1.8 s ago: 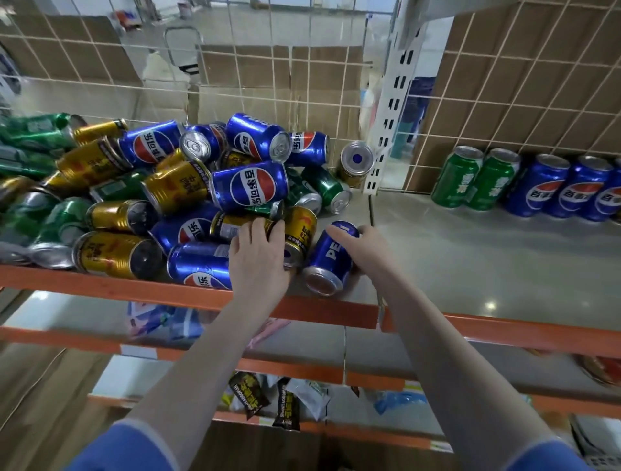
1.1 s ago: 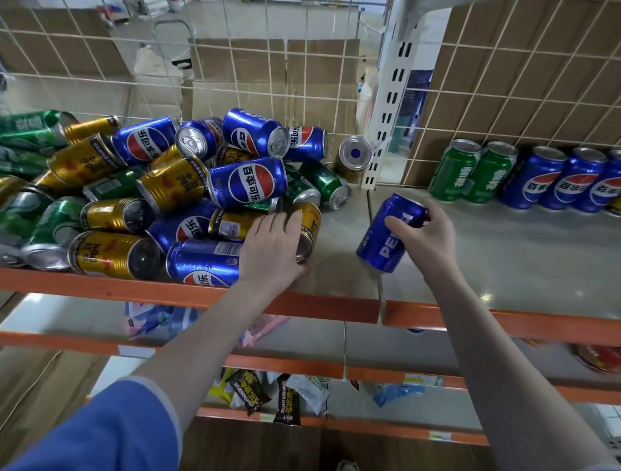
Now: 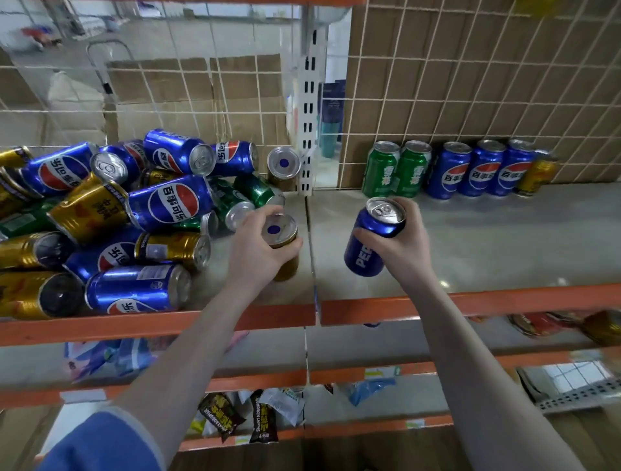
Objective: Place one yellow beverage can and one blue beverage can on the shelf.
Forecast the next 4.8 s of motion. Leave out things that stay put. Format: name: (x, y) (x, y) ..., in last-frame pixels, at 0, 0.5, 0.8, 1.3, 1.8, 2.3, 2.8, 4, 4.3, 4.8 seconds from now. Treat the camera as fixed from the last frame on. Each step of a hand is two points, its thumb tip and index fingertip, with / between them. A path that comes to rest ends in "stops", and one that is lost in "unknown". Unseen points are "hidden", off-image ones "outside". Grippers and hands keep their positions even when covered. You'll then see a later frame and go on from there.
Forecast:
blue Pepsi can: (374, 237) (546, 218) (552, 194) (502, 195) (492, 198) (490, 193) (472, 194) (474, 185) stops
gold Red Bull can: (281, 247) (451, 222) (474, 215) (447, 210) (434, 214) (430, 215) (429, 216) (502, 222) (552, 216) (549, 208)
left hand: (301, 239)/(282, 209) (472, 213)/(453, 187) (492, 206)/(474, 181) (464, 203)/(450, 176) (453, 207)/(436, 179) (449, 210)/(432, 181) (450, 213)/(434, 185) (529, 219)/(515, 186) (580, 211)/(566, 179) (587, 224)/(547, 181)
right hand: (356, 232)/(384, 199) (541, 212)/(563, 185) (546, 191)/(562, 163) (511, 199)/(499, 165) (497, 188)/(479, 171) (497, 180)/(485, 176) (484, 185)/(462, 168) (553, 208)/(545, 190) (594, 211)/(584, 197) (588, 212)/(576, 203)

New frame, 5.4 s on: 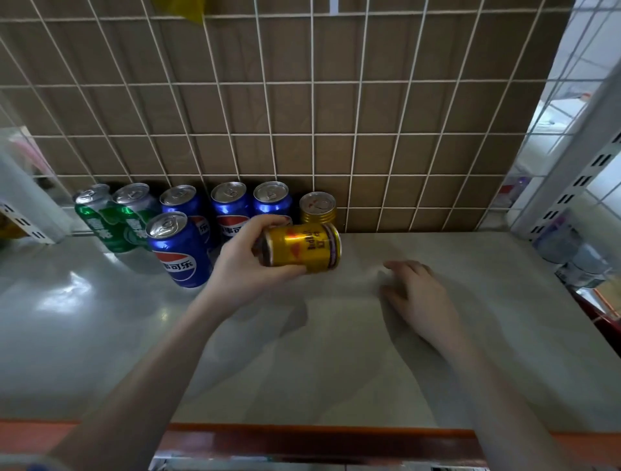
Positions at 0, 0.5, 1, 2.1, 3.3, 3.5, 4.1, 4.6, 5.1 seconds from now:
gold Red Bull can: (302, 248) (319, 271) (317, 268) (416, 226) (445, 222) (443, 222) (443, 224) (410, 223) (410, 223)
gold Red Bull can: (317, 212) (317, 212) (317, 212) (322, 224) (389, 222) stops
blue Pepsi can: (273, 203) (273, 203) (273, 203) (273, 203) (273, 203) (273, 203) (273, 203) (273, 203) (273, 218)
left hand: (303, 270)/(289, 219) (317, 278)/(345, 234) (277, 287)/(269, 245) (332, 225)/(329, 182) (413, 217)/(405, 189) (413, 217)/(406, 189) (373, 217)/(372, 179) (246, 217)/(240, 175) (238, 219)/(238, 182)
right hand: (387, 291)/(386, 268) (386, 291)/(386, 267) (378, 272)/(370, 240) (398, 213)/(409, 186) (434, 215)/(438, 199) (430, 215)/(433, 201) (426, 207)/(419, 187) (325, 206)/(324, 171) (269, 217)/(280, 200)

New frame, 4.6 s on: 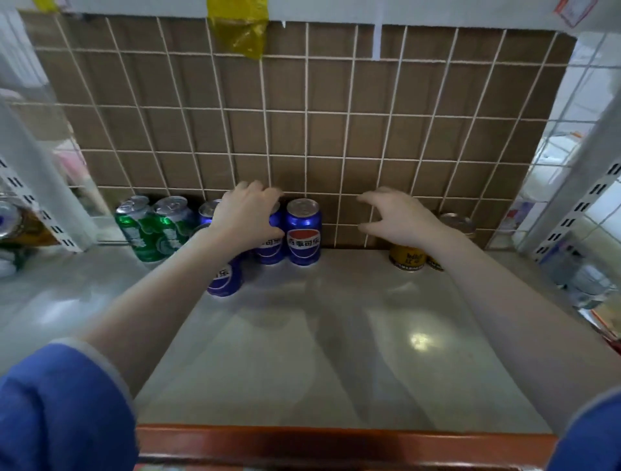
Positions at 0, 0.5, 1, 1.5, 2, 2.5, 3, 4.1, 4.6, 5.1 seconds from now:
blue Pepsi can: (222, 269) (222, 269) (222, 269) (222, 269) (222, 269) (222, 269) (222, 269) (222, 260) (242, 259) (292, 258)
blue Pepsi can: (213, 218) (213, 218) (213, 218) (213, 218) (213, 218) (213, 218) (213, 218) (221, 220) (224, 236) (251, 234)
blue Pepsi can: (269, 236) (268, 232) (274, 232) (309, 233) (328, 232) (318, 227) stops
blue Pepsi can: (304, 232) (304, 232) (323, 230) (352, 229) (363, 230) (353, 223) stops
left hand: (285, 229)/(279, 192) (274, 232)/(273, 198) (291, 224)/(285, 194) (325, 223)/(318, 194) (345, 222)/(337, 194) (283, 207)/(283, 174) (233, 218)/(230, 192) (234, 217)/(231, 196) (238, 215)/(233, 193) (263, 214)/(258, 193)
right hand: (358, 222)/(356, 190) (304, 230)/(313, 215) (321, 220)/(333, 207) (350, 221)/(363, 206) (363, 222)/(373, 208) (340, 210)/(346, 186) (287, 205)/(293, 188) (204, 247)/(225, 230) (228, 246)/(245, 228) (282, 242)/(298, 228)

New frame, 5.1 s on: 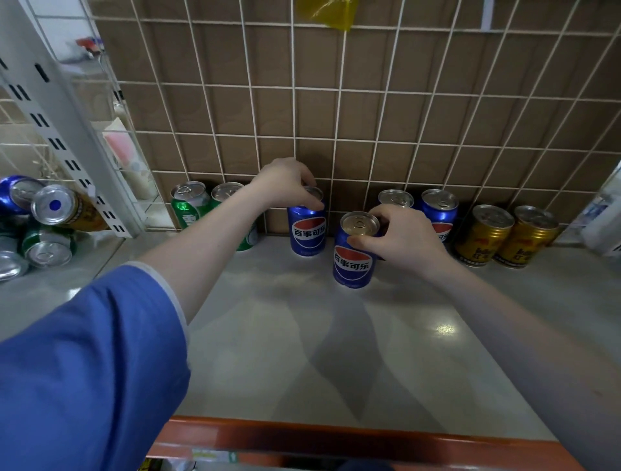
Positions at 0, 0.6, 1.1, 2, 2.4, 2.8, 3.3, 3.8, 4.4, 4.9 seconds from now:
blue Pepsi can: (355, 251) (390, 254) (403, 256) (413, 256) (377, 253) (355, 249) stops
blue Pepsi can: (308, 223) (341, 224) (348, 223) stops
left hand: (324, 203)/(314, 181) (361, 201)/(345, 183) (371, 200)/(353, 182) (359, 212)/(357, 174) (298, 221)/(302, 191) (287, 270)/(276, 249) (281, 281)/(272, 269) (278, 286)/(270, 269) (192, 325)/(174, 304) outside
right hand: (351, 234)/(363, 219) (386, 237)/(398, 221) (402, 239)/(413, 223) (410, 238)/(421, 221) (372, 237)/(383, 225) (348, 236)/(353, 220) (346, 225)/(356, 202) (343, 227)/(349, 207) (290, 316)/(298, 286) (121, 346)/(139, 311)

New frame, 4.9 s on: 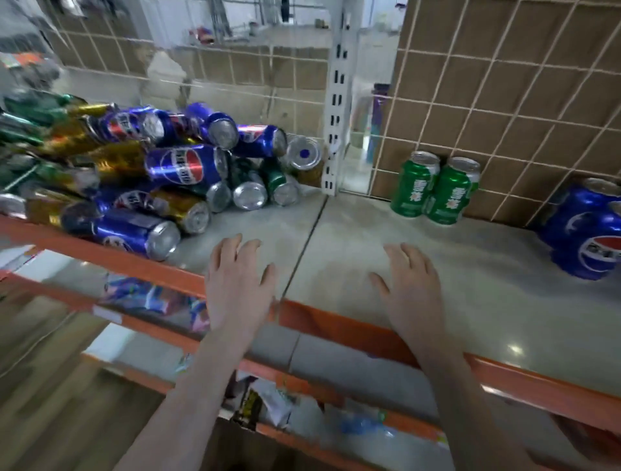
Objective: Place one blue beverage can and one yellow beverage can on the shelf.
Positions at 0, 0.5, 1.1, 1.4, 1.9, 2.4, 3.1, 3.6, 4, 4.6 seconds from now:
blue Pepsi can: (186, 166) (186, 166) (186, 166) (196, 162) (206, 159) (211, 162) (410, 224) (475, 238) (547, 249) outside
gold Red Bull can: (306, 159) (306, 159) (306, 159) (310, 152) (309, 162) (343, 214) (528, 270) (593, 289) outside outside
left hand: (267, 269)/(254, 248) (167, 219)/(156, 197) (203, 178)/(193, 135) (214, 180)/(204, 135) (217, 178)/(204, 133) (231, 173)/(205, 137) (433, 235)/(407, 199) (501, 250)/(468, 209) (578, 269)/(540, 217) outside
right hand: (372, 281)/(388, 255) (272, 235)/(292, 208) (293, 163)/(310, 126) (290, 159)/(314, 136) (297, 166)/(318, 143) (328, 197)/(362, 179) (523, 253)/(551, 229) (589, 275)/(614, 246) outside outside

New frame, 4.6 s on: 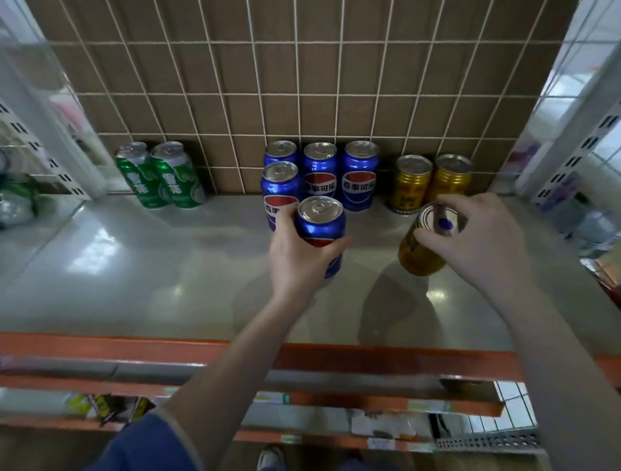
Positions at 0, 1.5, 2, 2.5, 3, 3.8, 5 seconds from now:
blue Pepsi can: (320, 236) (325, 201) stops
gold Red Bull can: (428, 239) (433, 233) (490, 229) (500, 208) (515, 206) (500, 196) (501, 190)
left hand: (350, 240)/(308, 207) (337, 189)/(324, 168) (396, 223)/(395, 190) (417, 241)/(399, 220) (416, 241)/(399, 221) (419, 211)/(414, 180) (438, 167)/(440, 136)
right hand: (415, 229)/(436, 195) (421, 220)/(440, 190) (478, 213)/(502, 187) (485, 197)/(508, 157) (506, 222)/(528, 188) (496, 196)/(486, 163) (499, 185)/(500, 171)

